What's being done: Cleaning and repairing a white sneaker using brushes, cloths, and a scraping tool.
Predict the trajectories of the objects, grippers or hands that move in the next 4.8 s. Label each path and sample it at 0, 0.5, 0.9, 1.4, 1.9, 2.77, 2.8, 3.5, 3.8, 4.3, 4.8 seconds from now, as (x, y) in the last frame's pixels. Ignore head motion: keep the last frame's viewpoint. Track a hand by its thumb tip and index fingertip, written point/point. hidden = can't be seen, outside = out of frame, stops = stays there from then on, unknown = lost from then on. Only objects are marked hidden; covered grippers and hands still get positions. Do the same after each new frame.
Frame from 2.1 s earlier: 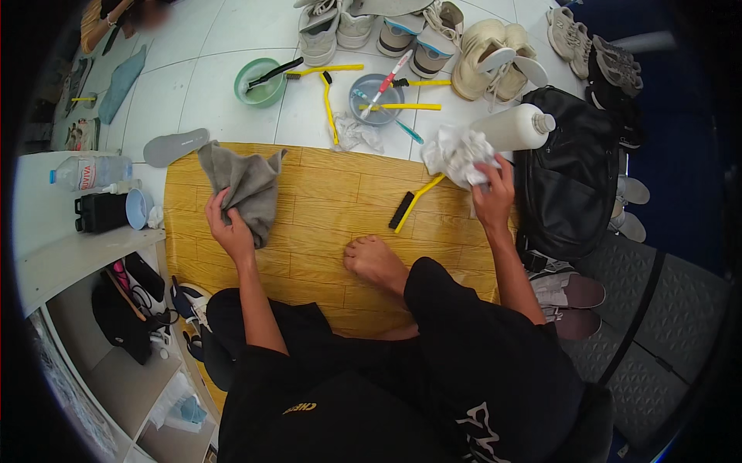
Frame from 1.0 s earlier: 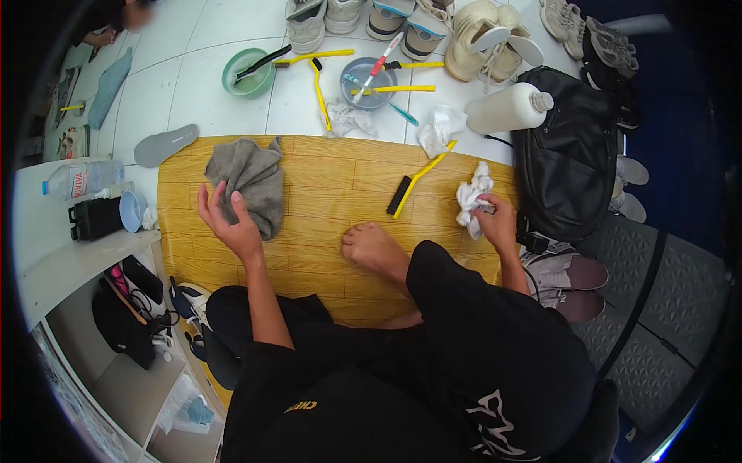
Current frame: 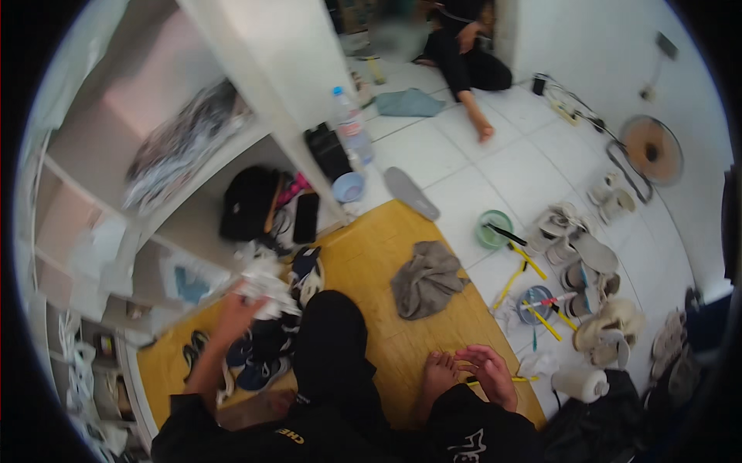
crumpled white wipe: (267, 288) hidden (245, 455) hidden hidden hidden hidden hidden hidden hidden hidden
grey insole with beige underside: (412, 193) (412, 193) (412, 193) (412, 193) (412, 193) (416, 203) (419, 212) (609, 350) (665, 210) (636, 176) (642, 183)
right hand: (483, 359)/(467, 350) (443, 377)/(432, 391) (454, 372)/(451, 385) (488, 372)/(486, 380) (520, 412)/(518, 405) (509, 413)/(504, 410) (502, 410)/(500, 407) (573, 351)/(583, 342) (650, 218)/(658, 209) (628, 188)/(632, 193) (631, 195)/(637, 205)

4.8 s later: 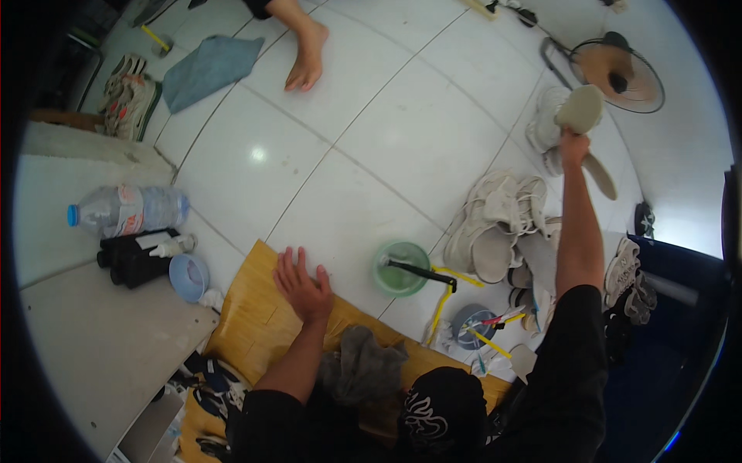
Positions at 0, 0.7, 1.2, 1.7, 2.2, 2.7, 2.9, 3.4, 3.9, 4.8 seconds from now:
grey cloth: (362, 366) (362, 366) (362, 366) (321, 293) (300, 259) (303, 353) (400, 381) (471, 418) (492, 445) hidden
grey insole with beige underside: (580, 110) (556, 111) stops
left hand: (318, 266)/(300, 249) (309, 271)/(289, 253) (305, 273)/(287, 256) (327, 286)/(325, 262) (301, 230)/(296, 214) (263, 348)/(263, 338) (384, 372)/(371, 356) (384, 431)/(384, 425) outside/(306, 444) outside
right hand: (562, 121)/(568, 130) (543, 124)/(552, 127) (533, 306)/(542, 290) (402, 383)/(408, 380) (404, 381)/(409, 375) (527, 373)/(515, 378) (451, 390)/(451, 380) (490, 412)/(495, 407) outside/(521, 462) (516, 449)/(520, 434)

